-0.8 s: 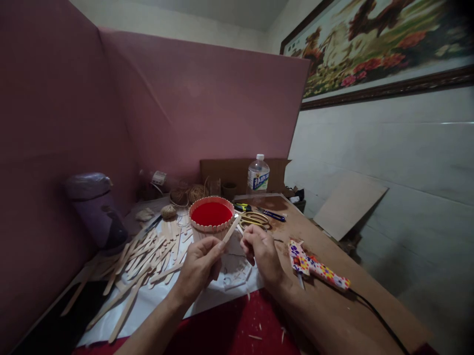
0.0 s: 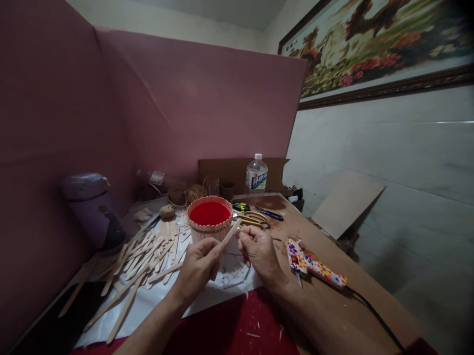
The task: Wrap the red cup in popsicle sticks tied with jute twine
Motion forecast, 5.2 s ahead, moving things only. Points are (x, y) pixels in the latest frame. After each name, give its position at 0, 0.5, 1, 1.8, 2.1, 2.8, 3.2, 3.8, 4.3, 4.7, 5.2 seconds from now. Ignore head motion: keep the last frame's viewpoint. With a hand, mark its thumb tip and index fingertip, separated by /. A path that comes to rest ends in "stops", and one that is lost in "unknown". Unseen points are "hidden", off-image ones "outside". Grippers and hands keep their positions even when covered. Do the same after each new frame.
wooden popsicle stick: (230, 234) (230, 235) (230, 235) (231, 238) (231, 237) (228, 235) (232, 239) (233, 239) (239, 239) (245, 239) (243, 239)
left hand: (227, 243)/(222, 260) (228, 243)/(225, 259) (229, 243)/(227, 260) (232, 245)/(227, 261) (230, 245)/(227, 262) (229, 242)/(225, 257) (230, 245)/(226, 262) (231, 247)/(227, 262) (235, 249)/(232, 258) (234, 250)/(230, 251) (222, 239)/(219, 245)
right hand: (239, 232)/(239, 237) (227, 240)/(231, 251) (231, 242)/(231, 250) (230, 243)/(234, 252) (230, 243)/(233, 252) (231, 239)/(231, 245) (234, 241)/(236, 249) (234, 242)/(235, 250) (231, 236)/(237, 246) (241, 233)/(240, 239) (239, 235)/(237, 240)

